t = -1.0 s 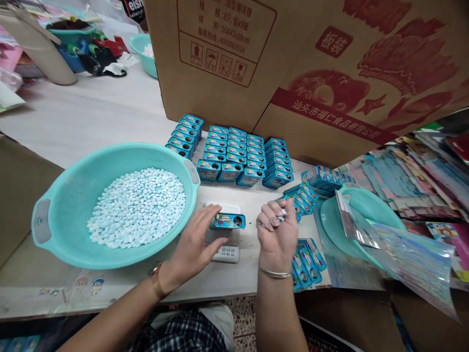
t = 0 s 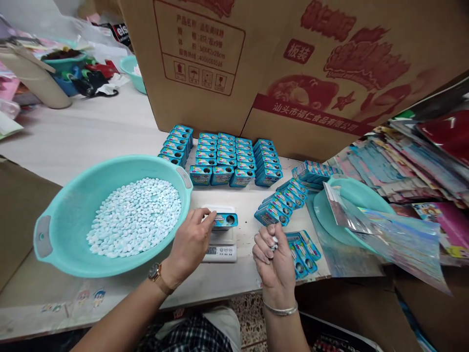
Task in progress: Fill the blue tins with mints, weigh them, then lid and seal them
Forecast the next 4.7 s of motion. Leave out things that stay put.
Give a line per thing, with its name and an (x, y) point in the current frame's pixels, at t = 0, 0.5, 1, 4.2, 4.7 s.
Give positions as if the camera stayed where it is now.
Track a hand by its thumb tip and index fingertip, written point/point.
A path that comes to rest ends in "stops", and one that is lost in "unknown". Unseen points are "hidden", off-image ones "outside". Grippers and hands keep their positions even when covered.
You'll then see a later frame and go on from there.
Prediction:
left hand: (212, 223)/(218, 213) (158, 214)/(153, 198) (102, 269)/(75, 240) unknown
right hand: (277, 224)/(273, 234) (273, 227)/(269, 238) (128, 236)/(128, 220) (146, 272)/(157, 254) outside

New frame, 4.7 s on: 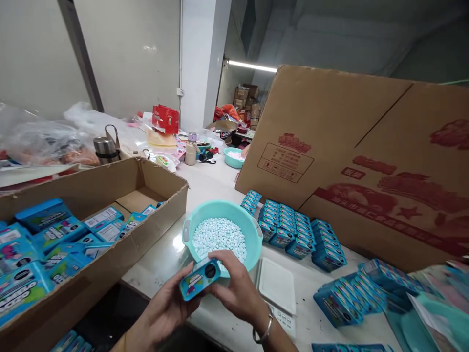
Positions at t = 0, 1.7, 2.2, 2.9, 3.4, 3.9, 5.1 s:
blue mint tin: (201, 279) (184, 235) (166, 242) (198, 248) (201, 246) stops
handful of white mints: hidden hidden (193, 251) (225, 237) (221, 236) hidden (216, 237)
left hand: (193, 266)/(197, 266) (183, 228)/(181, 223) (165, 233)/(163, 231) (195, 253)/(198, 241) (202, 254)/(201, 241) (204, 253)/(203, 243) (204, 250)/(203, 236)

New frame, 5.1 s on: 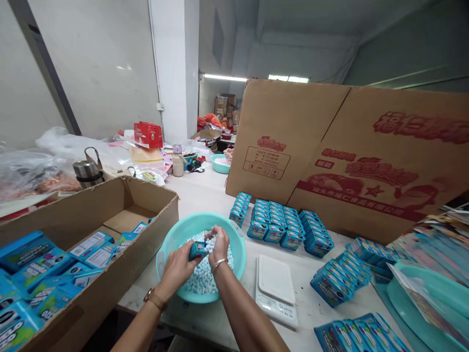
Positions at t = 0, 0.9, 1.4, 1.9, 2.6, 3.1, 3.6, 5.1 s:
blue mint tin: (198, 250) (200, 245) (201, 244) (200, 249) (183, 254) (183, 249) (200, 256) (203, 248)
left hand: (200, 255)/(198, 242) (202, 253)/(199, 245) (201, 255)/(199, 244) (202, 256)/(201, 245) (187, 258)/(182, 247) (187, 252)/(182, 244) (199, 261)/(198, 253) (202, 256)/(202, 244)
right hand: (216, 225)/(215, 229) (218, 222)/(217, 226) (217, 224)/(215, 228) (217, 226)/(211, 229) (190, 263)/(195, 247) (180, 272)/(185, 266) (224, 227)/(222, 231) (216, 224)/(215, 229)

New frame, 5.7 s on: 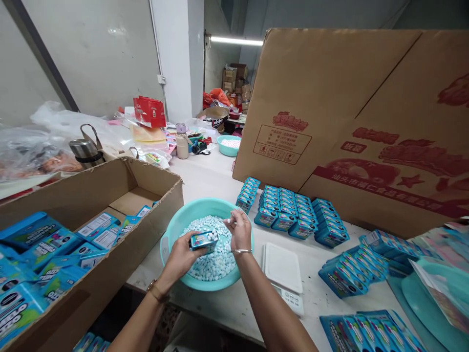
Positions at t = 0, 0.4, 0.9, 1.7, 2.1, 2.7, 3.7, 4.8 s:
blue mint tin: (203, 242) (206, 243) (195, 247) (210, 237) (211, 232) (198, 239) (212, 248) (278, 261)
left hand: (208, 251)/(207, 236) (206, 253)/(207, 239) (198, 252)/(198, 237) (202, 232)/(212, 233) (205, 230)/(215, 230) (201, 246)/(196, 231) (203, 242)/(217, 241) (283, 273)/(278, 251)
right hand: (227, 212)/(228, 217) (217, 218)/(218, 224) (228, 223)/(226, 220) (218, 228)/(216, 229) unknown

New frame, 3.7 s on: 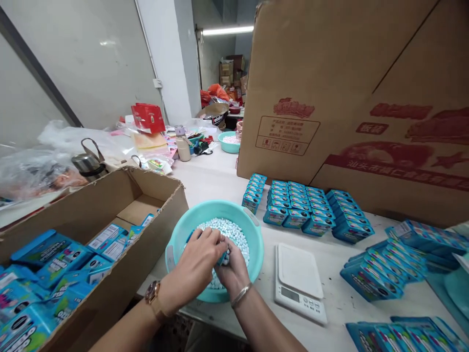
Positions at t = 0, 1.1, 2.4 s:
blue mint tin: (218, 254) (291, 267) (311, 261)
left hand: (208, 249)/(223, 246) (299, 282)/(290, 256) (262, 310)/(253, 284)
right hand: (220, 234)/(220, 232) (362, 270)/(370, 273) (377, 274)/(378, 273)

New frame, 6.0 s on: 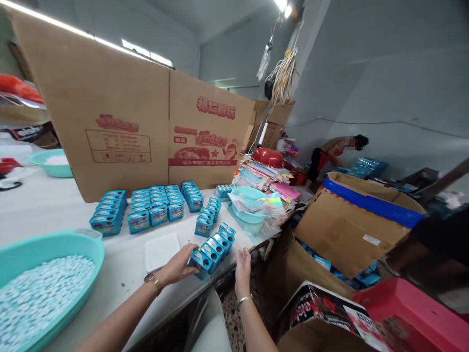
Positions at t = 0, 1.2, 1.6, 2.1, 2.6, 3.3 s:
blue mint tin: (200, 262) (199, 247) (195, 236) (190, 238) stops
row of filled blue tins: (218, 245) (218, 239) (215, 237) stops
left hand: (197, 270)/(201, 250) (210, 248)/(192, 241) (198, 229)/(191, 229) (196, 211)/(191, 212) (198, 220)/(197, 220) (198, 206)/(194, 210)
right hand: (239, 251)/(244, 246) (234, 237)/(239, 238) (225, 239)/(235, 240) (233, 216)/(234, 211) (208, 203)/(210, 199) (217, 205)/(224, 203)

